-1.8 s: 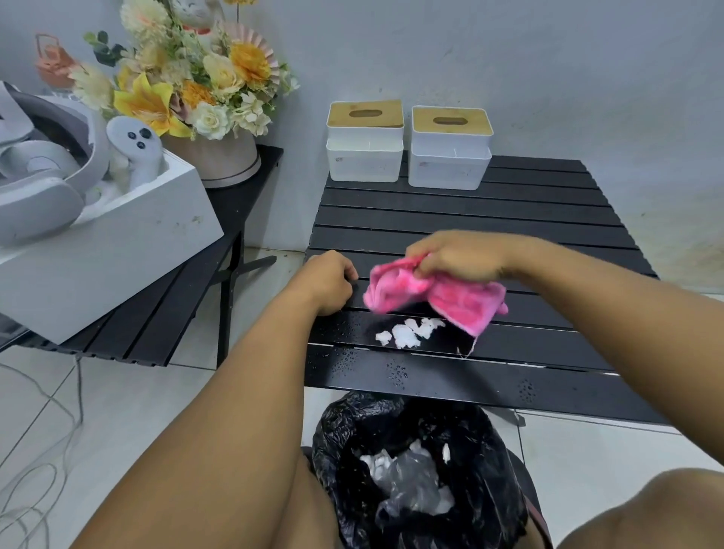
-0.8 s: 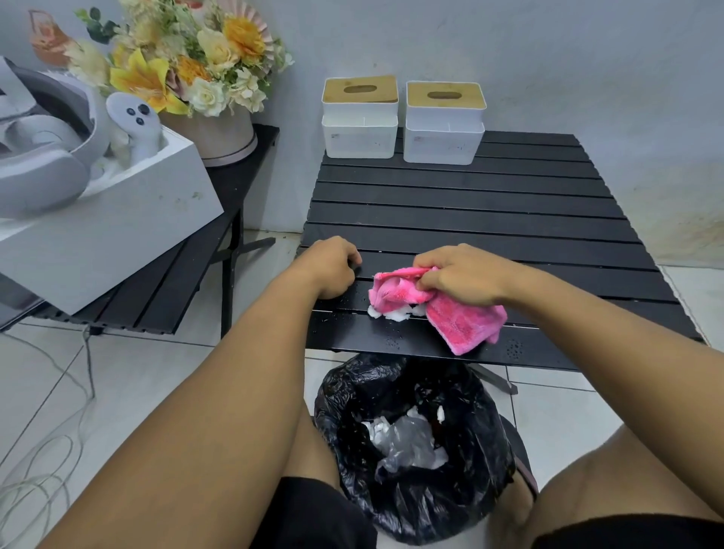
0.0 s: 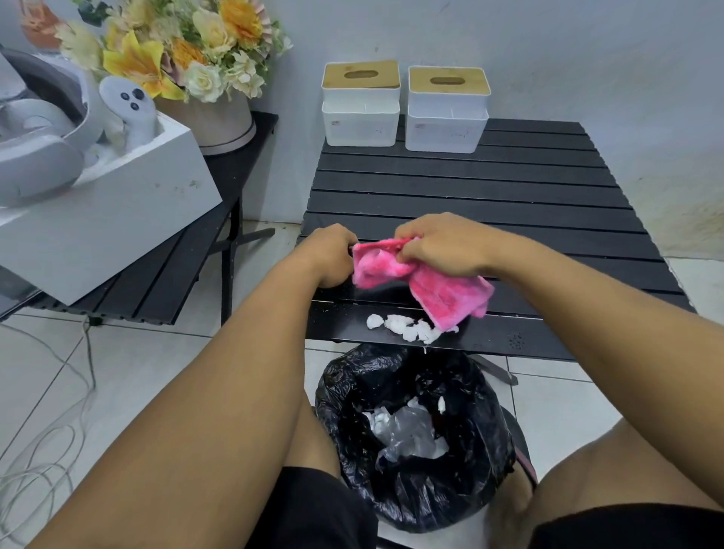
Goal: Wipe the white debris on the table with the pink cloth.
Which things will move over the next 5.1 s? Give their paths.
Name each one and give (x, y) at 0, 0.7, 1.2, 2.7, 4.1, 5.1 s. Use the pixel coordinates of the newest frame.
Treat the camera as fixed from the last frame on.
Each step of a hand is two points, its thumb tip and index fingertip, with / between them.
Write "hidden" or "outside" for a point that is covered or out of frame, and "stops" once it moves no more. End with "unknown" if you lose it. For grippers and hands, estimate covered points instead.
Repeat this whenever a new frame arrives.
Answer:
pink cloth: (423, 282) (437, 306) (454, 338) (532, 149) (475, 163) (448, 163)
left hand: (347, 258)/(356, 267) (342, 257)/(362, 257) (339, 255)/(361, 255) (421, 202)/(416, 203) (402, 197)/(403, 181) (382, 195)/(377, 177)
right hand: (400, 257)/(406, 264) (413, 281)/(419, 289) (427, 306)/(436, 315) (550, 147)/(542, 141) (479, 165)/(470, 162) (453, 175)/(446, 167)

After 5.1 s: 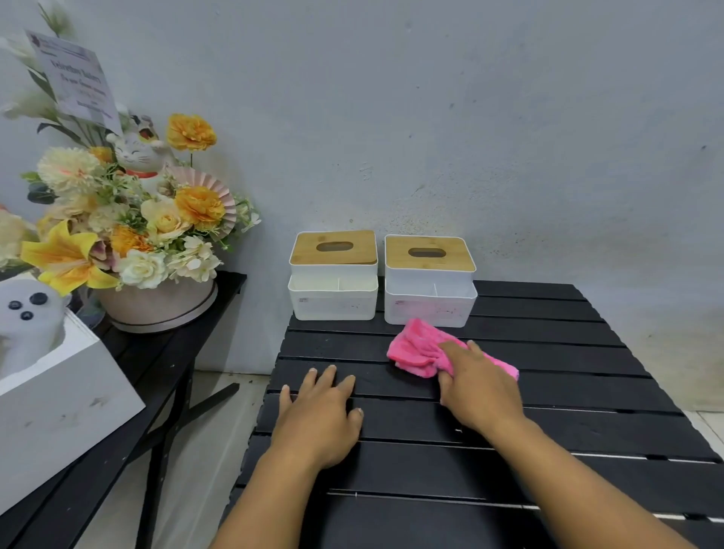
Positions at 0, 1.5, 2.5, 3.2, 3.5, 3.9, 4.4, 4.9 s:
pink cloth: (439, 353) (355, 347) (318, 342) (490, 362) (493, 370) (494, 371) (551, 386) (497, 366)
white tissue box with wooden lid: (430, 281) (430, 281) (430, 281) (430, 281) (426, 278) (469, 284) (570, 292) (574, 295)
left hand: (357, 403)/(352, 370) (295, 402)/(283, 369) (297, 405)/(285, 374) (362, 341)/(353, 326) (419, 297)/(413, 297) (460, 301)/(450, 306) (551, 306)/(555, 309) (409, 279)/(396, 277)
right hand: (447, 370)/(437, 357) (358, 363)/(349, 345) (322, 359)/(306, 336) (497, 387)/(474, 368) (501, 391)/(477, 372) (494, 390)/(481, 371) (494, 389)/(481, 376) (497, 384)/(480, 369)

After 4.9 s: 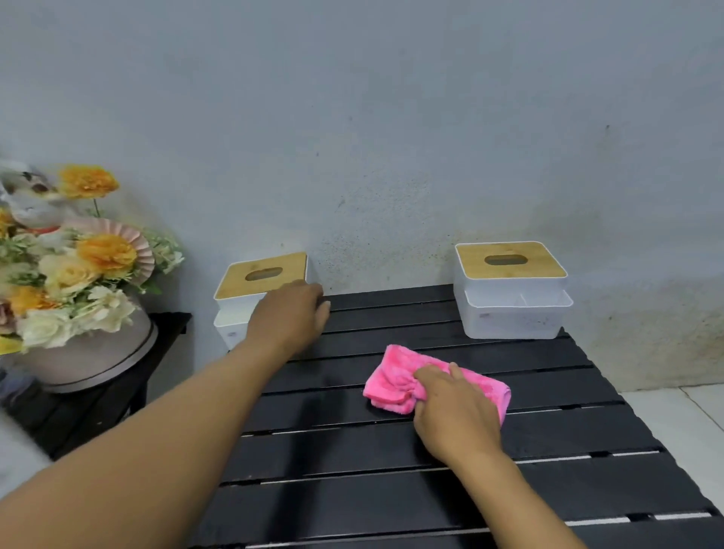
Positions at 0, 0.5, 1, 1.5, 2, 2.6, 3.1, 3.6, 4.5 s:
pink cloth: (428, 378) (418, 375) (400, 328) (387, 312) (389, 311) (368, 351) (393, 295) (386, 334) (378, 338)
left hand: (328, 299)/(319, 298) (259, 327)/(250, 328) (268, 331)/(258, 332) (267, 327)/(261, 333) (275, 327)/(264, 336) stops
right hand: (428, 398)/(412, 383) (418, 392)/(406, 381) (407, 343)/(396, 334) (392, 325)/(382, 317) (398, 322)/(383, 316) (384, 361)/(353, 345) (396, 304)/(388, 301) (400, 344)/(372, 330) (390, 360)/(366, 336)

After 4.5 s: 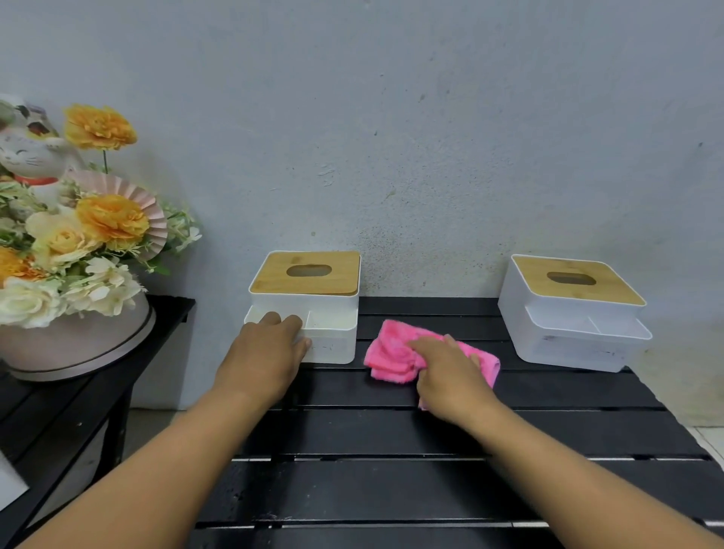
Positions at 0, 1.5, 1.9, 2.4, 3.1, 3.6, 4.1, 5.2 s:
pink cloth: (421, 352) (455, 434) (458, 434) (358, 364) (328, 342) (304, 308) (312, 300) (302, 344)
white tissue box with wooden lid: (305, 306) (458, 303) (474, 303) stops
left hand: (307, 332)/(293, 335) (469, 323)/(451, 329) (482, 321)/(464, 321) (225, 361)/(217, 387) (217, 382)/(232, 395) (225, 379)/(235, 365) (224, 379)/(231, 367) (226, 381)/(236, 373)
right hand: (435, 379)/(405, 348) (462, 462)/(425, 415) (470, 462)/(430, 416) (364, 378)/(340, 351) (342, 363)/(314, 358) (309, 323)/(292, 313) (319, 309)/(305, 303) (323, 355)/(289, 342)

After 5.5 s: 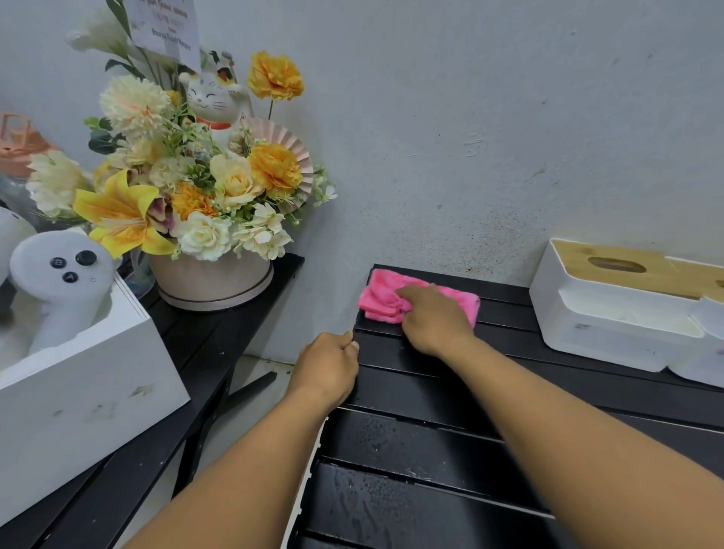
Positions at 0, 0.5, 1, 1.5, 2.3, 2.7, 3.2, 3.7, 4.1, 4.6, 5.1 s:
pink cloth: (409, 298) (441, 326) (385, 290) (458, 314) (420, 378) (438, 350) (417, 349) (437, 356) (430, 384) (394, 400) (423, 391)
left hand: (351, 339)/(352, 333) (352, 340)/(351, 330) (351, 339)/(354, 332) (351, 339)/(353, 333) (352, 341)/(359, 347) (352, 341)/(352, 333) (341, 400)/(359, 401) (320, 454)/(331, 478) (319, 454)/(338, 477) (316, 449)/(332, 466) (309, 451)/(319, 479)
right hand: (411, 315)/(391, 303) (460, 347)/(424, 329) (398, 305)/(372, 289) (470, 334)/(443, 326) (436, 401)/(399, 377) (447, 368)/(413, 335) (431, 370)/(402, 333) (453, 381)/(416, 352) (455, 410)/(413, 376) (413, 428)/(373, 389) (430, 415)/(398, 379)

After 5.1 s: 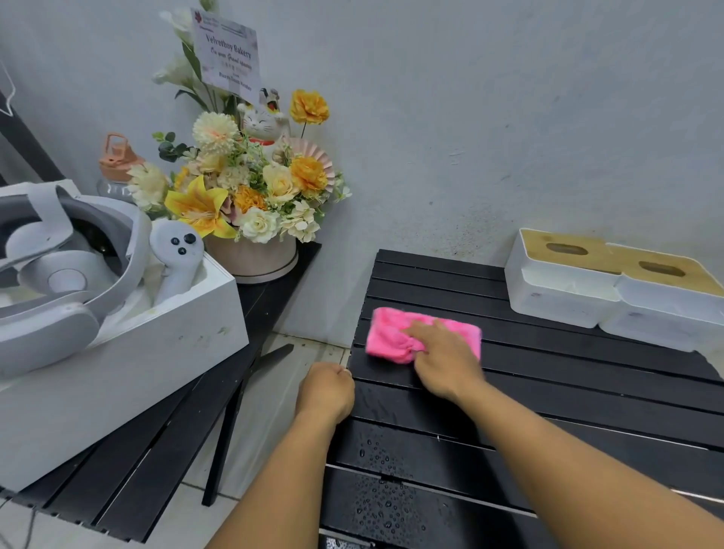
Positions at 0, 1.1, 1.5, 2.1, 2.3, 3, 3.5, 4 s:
pink cloth: (416, 335) (443, 349) (439, 340) (479, 340) (427, 332) (483, 332) (406, 297) (424, 343)
left hand: (338, 373)/(346, 389) (340, 372)/(348, 392) (340, 368)/(347, 387) (344, 358)/(352, 380) stops
right hand: (421, 350)/(399, 328) (464, 368)/(430, 338) (442, 360)/(423, 327) (478, 359)/(464, 328) (431, 351)/(412, 320) (483, 345)/(469, 319) (403, 306)/(395, 289) (419, 362)/(411, 332)

